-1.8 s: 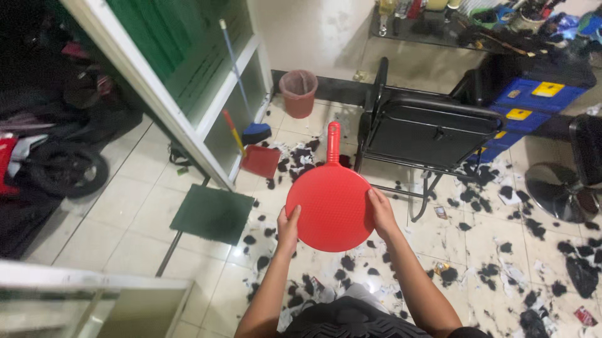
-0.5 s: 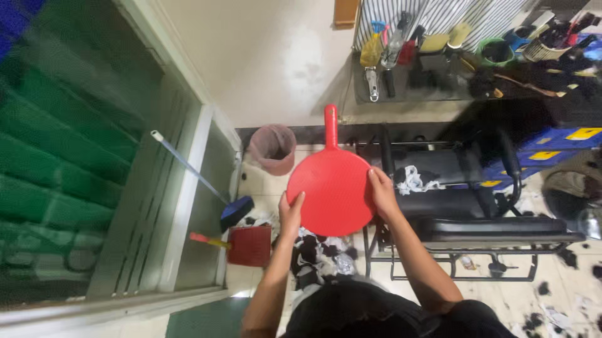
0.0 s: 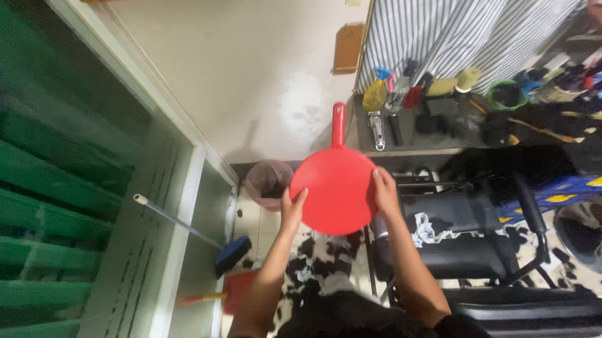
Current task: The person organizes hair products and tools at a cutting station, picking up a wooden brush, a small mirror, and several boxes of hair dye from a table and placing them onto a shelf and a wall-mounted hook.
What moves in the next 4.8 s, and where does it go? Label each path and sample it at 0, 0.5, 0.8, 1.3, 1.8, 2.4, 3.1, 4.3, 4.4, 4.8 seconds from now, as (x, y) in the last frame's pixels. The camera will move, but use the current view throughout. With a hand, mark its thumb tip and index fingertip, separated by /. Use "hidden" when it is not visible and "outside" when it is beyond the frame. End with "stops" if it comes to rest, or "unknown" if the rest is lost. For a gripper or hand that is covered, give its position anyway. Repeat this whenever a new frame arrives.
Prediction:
red round hand mirror: (335, 189) (348, 126) (347, 98) (343, 91) (345, 91) (350, 90) (352, 89) (348, 89) (346, 92) (346, 85)
left hand: (305, 189)/(302, 183) (320, 133)/(317, 131) (322, 107)/(320, 106) (320, 101)/(319, 101) (323, 101)/(321, 102) (326, 100)/(324, 102) (328, 101)/(326, 101) (328, 102)/(324, 103) (327, 101)/(323, 103) (324, 99)/(320, 100)
right hand: (375, 169)/(369, 168) (382, 118)/(375, 122) (382, 94)/(378, 96) (378, 86)/(375, 89) (380, 84)/(376, 88) (383, 82)/(379, 88) (385, 81)/(382, 85) (381, 86)/(378, 88) (380, 91)/(375, 96) (380, 85)/(376, 87)

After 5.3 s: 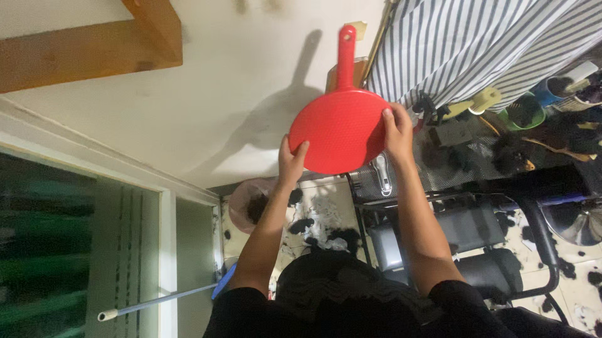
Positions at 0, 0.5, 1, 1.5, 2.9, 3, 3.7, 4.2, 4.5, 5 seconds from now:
red round hand mirror: (340, 128) (282, 95) (274, 91) (272, 86) (261, 59) (261, 59) hidden hidden hidden hidden
left hand: (307, 142)/(300, 135) (250, 118)/(241, 112) (243, 106)/(237, 98) (240, 99)/(233, 91) (375, 217)/(379, 193) (402, 247)/(413, 222) outside outside outside outside
right hand: (387, 110)/(382, 109) (333, 68)/(328, 67) (326, 58)/(321, 56) (322, 55)/(319, 53) (378, 233)/(381, 209) (393, 272)/(400, 245) outside outside outside outside

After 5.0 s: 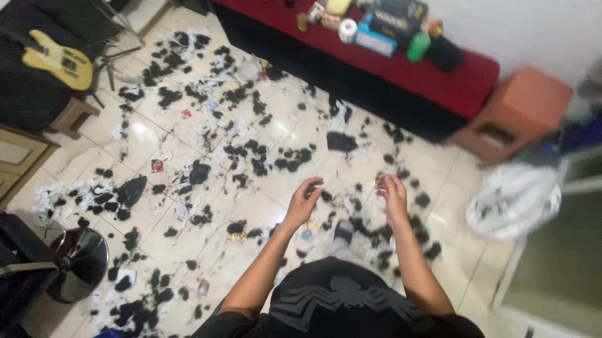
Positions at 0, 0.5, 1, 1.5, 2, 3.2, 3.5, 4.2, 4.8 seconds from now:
Miranda hair dye box: (315, 13) (315, 13) (315, 13) (315, 13) (315, 13) (319, 18) outside outside outside
left hand: (320, 192)/(321, 182) (297, 122)/(295, 116) (283, 37)/(284, 32) outside outside (318, 16)/(314, 15) (313, 0)/outside outside outside
right hand: (388, 179)/(381, 178) (362, 83)/(357, 87) (330, 20)/(325, 24) outside outside (320, 24)/(320, 31) (318, 1)/(320, 6) outside outside

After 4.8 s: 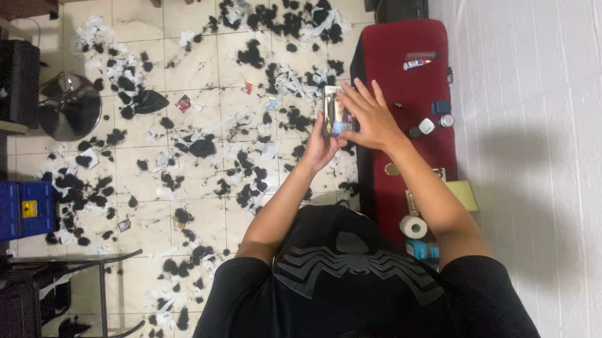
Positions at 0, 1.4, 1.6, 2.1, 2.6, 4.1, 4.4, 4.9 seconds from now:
Miranda hair dye box: (339, 112) (309, 94) (308, 88) (314, 93) (312, 92) (309, 84) (309, 90) (309, 94)
left hand: (319, 113)/(342, 111) (293, 91)/(316, 93) (290, 89)/(313, 86) (297, 93)/(319, 91) (313, 106)/(311, 81) (311, 96)/(309, 81) (294, 92)/(306, 81) (295, 89)/(308, 77)
right hand: (339, 136)/(339, 94) (313, 68)/(308, 55) (305, 86)/(318, 52) (316, 72)/(318, 66) (314, 77)/(316, 61) (305, 105)/(291, 87) (311, 83)/(314, 55) (308, 90)/(307, 64)

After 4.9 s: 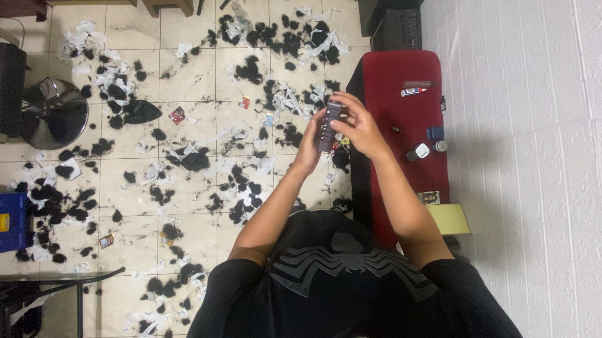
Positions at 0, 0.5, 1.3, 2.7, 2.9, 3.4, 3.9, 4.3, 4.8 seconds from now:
left hand: (314, 120)/(325, 108) (316, 117)/(326, 110) (319, 119)/(331, 116) (304, 117)/(334, 114) (303, 114)/(331, 108) (312, 114)/(335, 114) (310, 123)/(335, 123) (309, 122)/(330, 118) (307, 124)/(331, 126)
right hand: (332, 125)/(331, 99) (324, 136)/(319, 121) (340, 117)/(337, 96) (349, 99)/(340, 99) (358, 110)/(347, 108) (357, 128)/(324, 132) (371, 98)/(358, 86) (361, 98)/(348, 89) (324, 160)/(319, 131)

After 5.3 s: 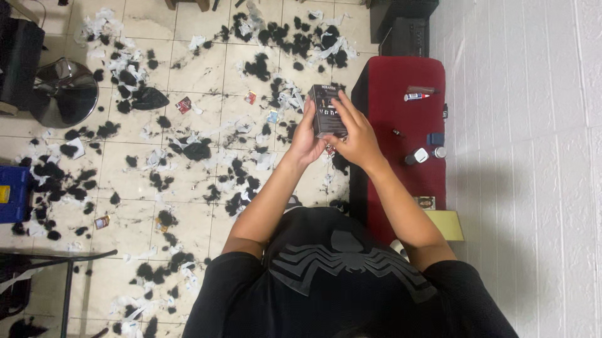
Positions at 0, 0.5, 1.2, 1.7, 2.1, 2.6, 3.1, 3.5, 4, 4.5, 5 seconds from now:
Miranda hair dye box: (327, 112) (336, 110) (328, 105) (340, 113) (355, 117) (321, 132) (199, 122) (119, 165) (45, 166) outside outside
left hand: (309, 101)/(319, 90) (320, 95)/(344, 101) (310, 94)/(316, 78) (330, 104)/(331, 84) (336, 111)/(335, 96) (304, 131)/(309, 125) (196, 131)/(188, 121) (119, 173)/(108, 172) (45, 171)/(37, 177) outside outside
right hand: (322, 137)/(334, 99) (336, 132)/(332, 109) (341, 133)/(325, 124) (335, 133)/(330, 114) (363, 118)/(369, 91) (331, 120)/(329, 108) (203, 111)/(196, 100) (126, 155)/(126, 157) (45, 153)/(50, 158) outside outside

